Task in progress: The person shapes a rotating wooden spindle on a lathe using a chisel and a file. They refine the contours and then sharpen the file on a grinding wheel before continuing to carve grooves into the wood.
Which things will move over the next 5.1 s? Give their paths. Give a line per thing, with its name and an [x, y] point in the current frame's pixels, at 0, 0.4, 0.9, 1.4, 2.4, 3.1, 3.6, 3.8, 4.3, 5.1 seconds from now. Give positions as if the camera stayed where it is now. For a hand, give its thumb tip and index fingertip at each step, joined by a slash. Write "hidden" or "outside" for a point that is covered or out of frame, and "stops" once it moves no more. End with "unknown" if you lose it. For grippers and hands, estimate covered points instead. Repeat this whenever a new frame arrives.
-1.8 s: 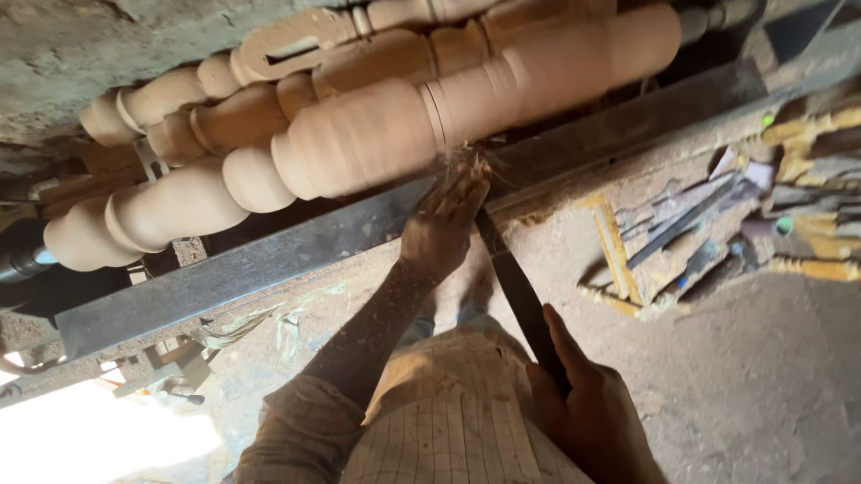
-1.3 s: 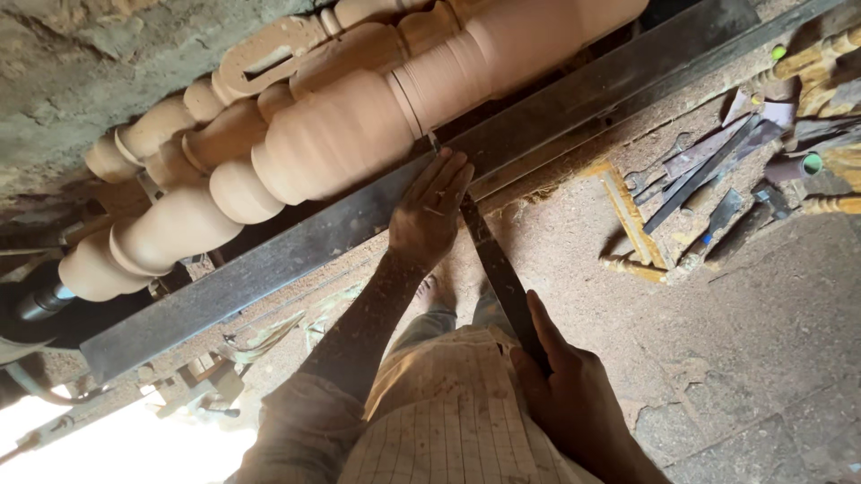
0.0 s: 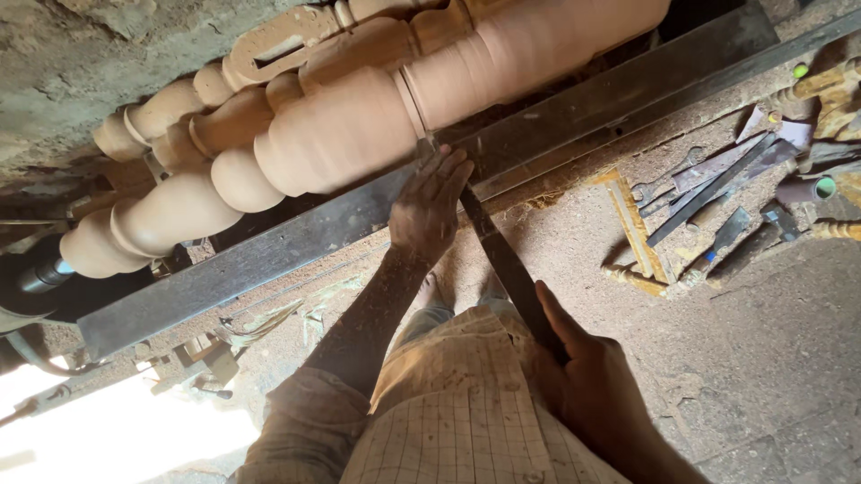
long dark metal file-chisel: [498, 253] [492, 257] [498, 253] [502, 245] [524, 231] [516, 242] [518, 237] [518, 235] [508, 240] [559, 234]
left hand: [452, 179]/[469, 161] [459, 177]/[473, 165] [453, 176]/[468, 161] [452, 179]/[465, 162] [462, 173]/[475, 160] [461, 187]/[476, 163] [454, 176]/[472, 155] [452, 178]/[465, 151] [458, 175]/[473, 159] [524, 172]/[536, 149]
right hand: [527, 349]/[544, 278] [517, 362]/[536, 291] [524, 350]/[543, 281] [532, 338]/[545, 270] [577, 309]/[572, 251] [559, 327]/[564, 268] [562, 315]/[565, 258] [561, 314]/[562, 255] [542, 329]/[550, 268] [583, 320]/[595, 265]

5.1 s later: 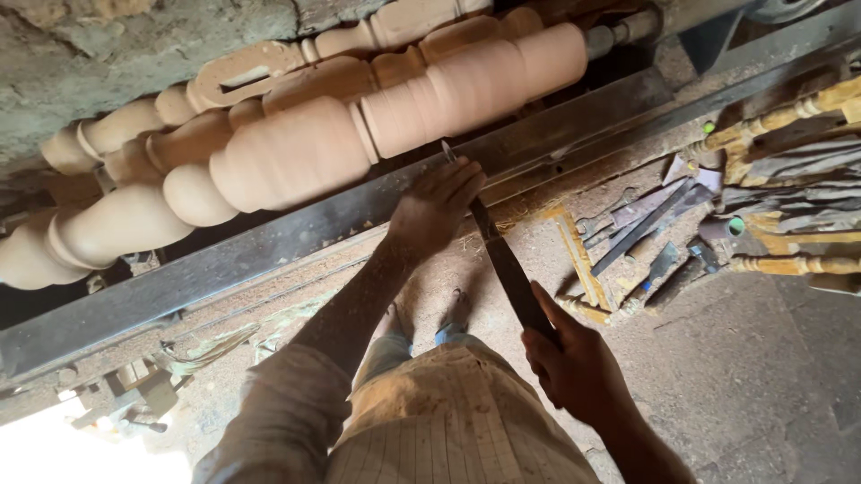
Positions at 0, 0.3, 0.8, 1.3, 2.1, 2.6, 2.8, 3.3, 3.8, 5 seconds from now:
long dark metal file-chisel: [500, 255] [499, 254] [499, 248] [501, 246] [488, 255] [494, 248] [498, 252] [484, 256] [478, 261] [476, 260]
left hand: [471, 199]/[481, 179] [460, 193]/[477, 174] [459, 188]/[474, 170] [452, 187]/[472, 172] [460, 192]/[467, 170] [450, 188]/[465, 168] [455, 186]/[470, 173] [458, 189]/[467, 171] [467, 202]/[466, 164] [458, 193]/[465, 168]
right hand: [521, 334]/[533, 284] [521, 330]/[530, 279] [523, 323]/[536, 271] [533, 321]/[539, 265] [511, 334]/[522, 283] [518, 326]/[529, 277] [528, 331]/[532, 275] [504, 334]/[519, 286] [488, 331]/[506, 281] [490, 337]/[502, 277]

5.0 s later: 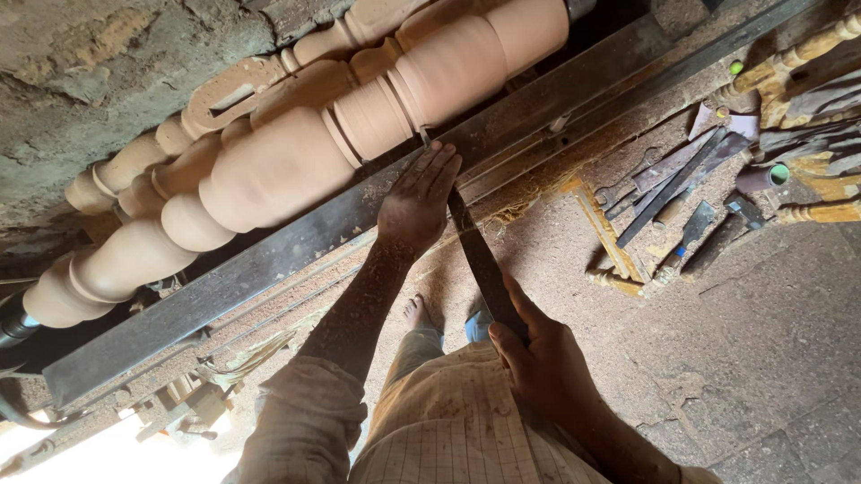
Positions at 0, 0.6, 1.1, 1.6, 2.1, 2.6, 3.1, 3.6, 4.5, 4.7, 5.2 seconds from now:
long dark metal file-chisel: [476, 250] [478, 249] [476, 246] [479, 240] [482, 252] [459, 262] [454, 264] [447, 260] [444, 256] stops
left hand: [453, 183]/[457, 156] [444, 185]/[454, 158] [446, 187]/[452, 160] [453, 176]/[454, 155] [447, 198]/[459, 162] [443, 203]/[445, 170] [437, 202]/[443, 173] [442, 194]/[445, 166] [435, 184]/[440, 152] stops
right hand: [494, 329]/[503, 265] [497, 329]/[509, 270] [502, 331]/[515, 270] [504, 322]/[517, 267] [500, 335]/[513, 275] [471, 344]/[488, 286] [462, 349]/[485, 290] [450, 341]/[472, 284] [444, 325]/[462, 271] [442, 330]/[460, 279] [443, 331]/[463, 270]

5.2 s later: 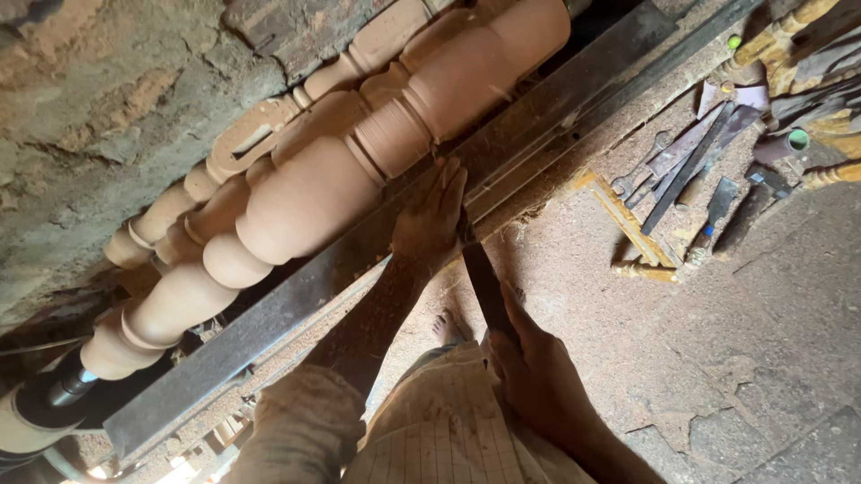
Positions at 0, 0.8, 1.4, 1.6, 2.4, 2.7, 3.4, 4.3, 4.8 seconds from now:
long dark metal file-chisel: [478, 261] [480, 255] [506, 252] [514, 240] [502, 261] [493, 272] [526, 238] [499, 268] [524, 245]
left hand: [458, 199]/[459, 166] [451, 192]/[456, 159] [441, 200]/[458, 169] [447, 201]/[465, 168] [458, 212]/[466, 179] [466, 215]/[470, 181] [468, 202]/[467, 178] [458, 212]/[466, 181] [459, 201]/[465, 177]
right hand: [493, 334]/[502, 273] [498, 320]/[500, 268] [542, 321]/[534, 257] [566, 312]/[554, 255] [536, 341]/[545, 285] [513, 357]/[533, 305] [593, 305]/[580, 251] [525, 352]/[540, 299] [587, 321]/[577, 269]

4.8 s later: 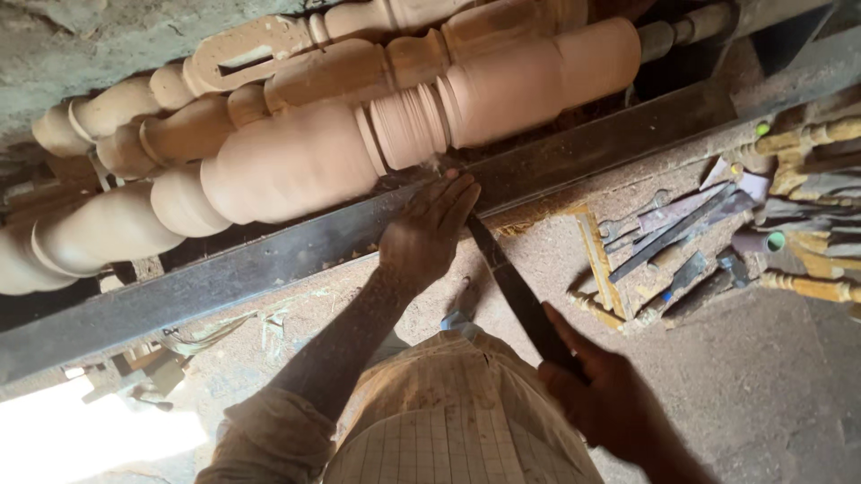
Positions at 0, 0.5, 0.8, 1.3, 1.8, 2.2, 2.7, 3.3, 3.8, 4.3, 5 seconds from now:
long dark metal file-chisel: [507, 277] [500, 283] [478, 289] [493, 281] [465, 293] [496, 281] [470, 295] [462, 294] [468, 294] [496, 284] [498, 285]
left hand: [458, 210]/[472, 187] [465, 220]/[468, 188] [459, 217]/[472, 189] [455, 215]/[471, 194] [453, 222]/[468, 191] [456, 215]/[473, 188] [449, 223]/[471, 191] [464, 221]/[476, 189] [449, 226]/[473, 193] [451, 211]/[473, 187] [453, 216]/[470, 183]
right hand: [543, 371]/[549, 313] [531, 370]/[541, 317] [488, 385]/[511, 329] [520, 373]/[534, 319] [457, 382]/[486, 328] [519, 367]/[533, 304] [471, 381]/[497, 329] [450, 380]/[485, 330] [461, 389]/[495, 332] [524, 384]/[537, 325] [515, 372]/[531, 317]

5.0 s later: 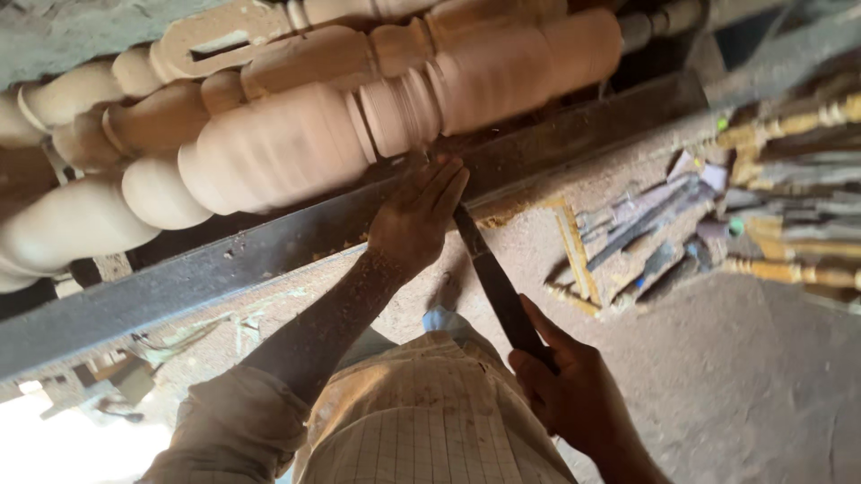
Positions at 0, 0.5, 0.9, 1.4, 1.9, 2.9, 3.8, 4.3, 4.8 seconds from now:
long dark metal file-chisel: [490, 270] [462, 274] [506, 251] [451, 278] [480, 262] [447, 283] [437, 277] [455, 281] [501, 269]
left hand: [442, 203]/[460, 169] [458, 205]/[462, 171] [455, 193]/[458, 167] [452, 206]/[460, 177] [442, 203]/[457, 169] [461, 214]/[461, 178] [452, 207]/[455, 178] [454, 206]/[466, 172] [298, 403]/[283, 420]
right hand: [510, 355]/[523, 301] [463, 365]/[486, 307] [546, 328]/[542, 274] [443, 366]/[475, 315] [502, 352]/[513, 293] [438, 374]/[469, 307] [427, 367]/[460, 306] [455, 371]/[471, 308] [533, 359]/[534, 305]

